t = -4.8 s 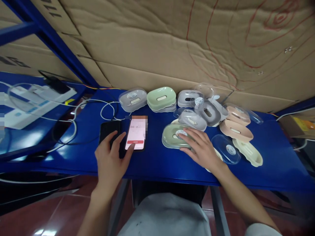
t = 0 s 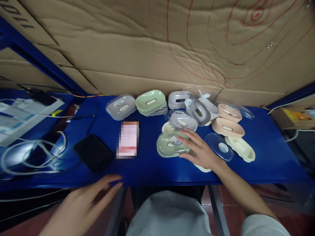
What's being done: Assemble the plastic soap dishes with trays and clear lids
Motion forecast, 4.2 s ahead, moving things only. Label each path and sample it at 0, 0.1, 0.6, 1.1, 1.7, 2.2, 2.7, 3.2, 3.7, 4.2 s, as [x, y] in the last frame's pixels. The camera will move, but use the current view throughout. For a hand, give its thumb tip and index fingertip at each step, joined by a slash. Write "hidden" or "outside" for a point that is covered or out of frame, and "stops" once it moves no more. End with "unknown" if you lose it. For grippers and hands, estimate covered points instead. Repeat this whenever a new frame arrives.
green slotted soap dish: [171, 145] [171, 145] [171, 145] [170, 137] [180, 123] [187, 99] [181, 102] stops
green slotted soap dish: [151, 102] [151, 102] [151, 102] [151, 102] [151, 102] [148, 109] [148, 112] [149, 105] [155, 107] [142, 101]
clear lid with sticker: [173, 142] [174, 140] [200, 113] [203, 124] stops
right hand: [180, 155]/[176, 137] [181, 153]/[180, 136] [198, 126]/[201, 111] [178, 149]/[173, 132] [182, 137]/[178, 125] [190, 108]/[180, 98] [177, 115]/[170, 112] [163, 130]/[153, 124] [163, 127]/[159, 127] [162, 128]/[158, 126]

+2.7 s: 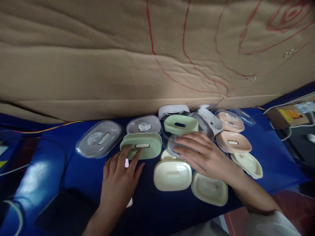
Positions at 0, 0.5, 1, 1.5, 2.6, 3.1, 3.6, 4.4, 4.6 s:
green slotted soap dish: [141, 145] [142, 148] [153, 154] [144, 159] stops
clear lid with sticker: [98, 138] [98, 138] [98, 138] [104, 140] [148, 173] [122, 150] [114, 145] [106, 147] [106, 147]
gray slotted soap dish: [102, 139] [102, 139] [102, 139] [108, 142] [163, 170] [161, 154] [163, 147] [183, 119] [183, 119]
left hand: [140, 162]/[142, 150] [137, 160]/[137, 143] [128, 159]/[119, 141] [109, 146]/[102, 135] [140, 180]/[141, 164] [115, 159]/[122, 143] [121, 156]/[117, 140] [129, 158]/[131, 148] [132, 160]/[135, 149]
right hand: [182, 155]/[173, 150] [164, 164]/[150, 160] [164, 162]/[159, 161] [163, 166]/[158, 164] [166, 198]/[158, 167] [167, 172]/[156, 158] [171, 166]/[163, 154] [151, 129]/[138, 117] [155, 129]/[136, 119]

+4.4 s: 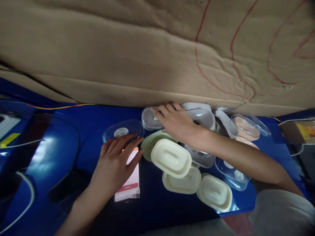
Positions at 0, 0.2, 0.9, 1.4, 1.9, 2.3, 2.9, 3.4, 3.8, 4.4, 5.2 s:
gray slotted soap dish: [199, 119] [199, 119] [199, 119] [185, 118] [182, 125] [192, 132] stops
cream plastic tray: [171, 157] [171, 157] [171, 157] [171, 157] [171, 157] [171, 157] [171, 157] [171, 157] [178, 176] [180, 203] [180, 203]
cream plastic tray: [182, 180] [182, 180] [182, 180] [182, 180] [182, 180] [182, 180] [182, 180] [182, 180] [182, 180] [184, 190] [184, 210]
cream plastic tray: [215, 193] [215, 193] [215, 193] [215, 193] [215, 193] [215, 193] [215, 193] [215, 193] [215, 193] [220, 203] [231, 204]
clear lid with sticker: [155, 117] [154, 118] [190, 112] [152, 115] stops
gray slotted soap dish: [155, 120] [155, 120] [155, 120] [155, 120] [155, 120] [154, 121] [157, 127] [239, 127] [237, 132] stops
left hand: [140, 149]/[143, 139] [143, 152]/[147, 142] [144, 151]/[147, 137] [139, 147]/[139, 135] [140, 147]/[140, 135] [140, 148]/[140, 136] [140, 150]/[142, 138] [151, 168]/[156, 149] [170, 184]/[171, 168] [187, 210]/[186, 192] [180, 218]/[183, 216]
right hand: [163, 124]/[153, 109] [167, 124]/[150, 111] [190, 125]/[184, 112] [156, 127]/[152, 126] [179, 119]/[173, 116] [161, 131]/[156, 123] [160, 137]/[162, 132] [236, 147]/[240, 132] [248, 151]/[262, 141] [231, 208]/[232, 192] [196, 224]/[186, 214]

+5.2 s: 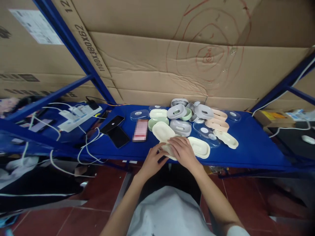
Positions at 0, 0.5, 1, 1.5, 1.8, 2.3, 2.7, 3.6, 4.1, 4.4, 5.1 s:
green slotted soap dish: [157, 123] [157, 123] [159, 123] [158, 120] [160, 122] [160, 126] [160, 130] [163, 137] [181, 143] [190, 150] [187, 149]
clear lid with sticker: [203, 130] [203, 130] [203, 130] [203, 130] [203, 130] [203, 130] [203, 130] [203, 130] [203, 130] [203, 130] [206, 145]
cream plastic tray: [163, 132] [163, 132] [163, 132] [169, 123] [169, 123] [166, 120] stops
cream plastic tray: [169, 151] [162, 149] [160, 147] stops
cream plastic tray: [198, 147] [198, 147] [198, 147] [198, 147] [198, 147] [198, 147] [197, 146] [190, 148] [191, 150] [190, 151] hidden
gray slotted soap dish: [181, 128] [182, 128] [182, 127] [188, 128] stops
left hand: [166, 157]/[168, 155] [158, 154]/[160, 151] [151, 132]/[158, 125] [153, 122]/[155, 120] [155, 122]/[156, 122] [152, 130]/[155, 126] [153, 135]/[155, 130] [157, 141]/[159, 136] [174, 149]/[178, 146] [185, 156]/[188, 155] [180, 158]/[185, 149]
right hand: [172, 147]/[167, 143] [182, 137]/[181, 130] [176, 135]/[172, 128] [179, 137]/[171, 130] [180, 137]/[173, 130] [178, 145]/[169, 135] [186, 156]/[182, 147] [186, 157]/[187, 143] [194, 162]/[201, 145] [195, 160]/[192, 151] [217, 143]/[214, 139]

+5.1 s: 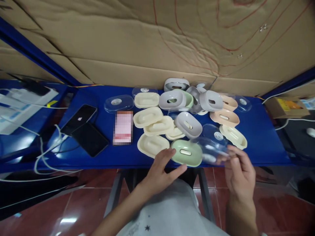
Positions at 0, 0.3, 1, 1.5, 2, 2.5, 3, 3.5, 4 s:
green slotted soap dish: [186, 153] [186, 152] [185, 152] [185, 153] [185, 153] [185, 151] [185, 151] [274, 127] [251, 125]
clear lid with sticker: [211, 151] [199, 161] [188, 153] [187, 152] [187, 153] [188, 151] [187, 150] [278, 127] [252, 124]
cream plastic tray: [153, 146] [153, 146] [153, 146] [153, 146] [153, 146] [153, 146] [153, 146] [158, 151] [160, 150]
left hand: [177, 167]/[186, 161] [181, 170]/[189, 161] [180, 164]/[182, 150] [180, 163]/[181, 148] [180, 165]/[180, 147] [181, 163]/[181, 147] [181, 163]/[182, 147] [155, 164]/[160, 159] [156, 161]/[160, 158]
right hand: [228, 156]/[223, 148] [214, 162]/[210, 148] [191, 165]/[189, 155] [194, 167]/[188, 158] [192, 167]/[187, 160] [193, 164]/[189, 157] [193, 164]/[188, 156] [261, 132]/[280, 129] [230, 135]/[236, 125]

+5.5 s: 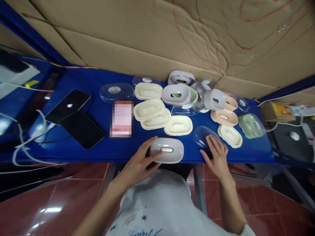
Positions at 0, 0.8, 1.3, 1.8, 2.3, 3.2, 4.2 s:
cream plastic tray: [157, 119] [157, 119] [157, 119] [157, 119] [151, 120] [148, 145] [154, 140]
gray slotted soap dish: [167, 150] [171, 149] [170, 150] [169, 150] [199, 139] [209, 128] [209, 128]
clear lid with sticker: [185, 109] [185, 109] [185, 109] [185, 109] [185, 109] [185, 109] [183, 124]
clear lid with sticker: [207, 138] [174, 147] [173, 149] [172, 149] [201, 138] [212, 126] [212, 126]
left hand: [157, 160]/[164, 153] [165, 161]/[166, 138] [166, 162]/[165, 139] [165, 161]/[167, 142] [155, 143]/[155, 127] [146, 156]/[150, 152] [152, 151]/[155, 148]
right hand: [203, 149]/[208, 135] [175, 161]/[174, 147] [174, 161]/[169, 154] [174, 163]/[169, 154] [199, 150]/[201, 139] [187, 126]/[189, 110] [189, 135]/[184, 124]

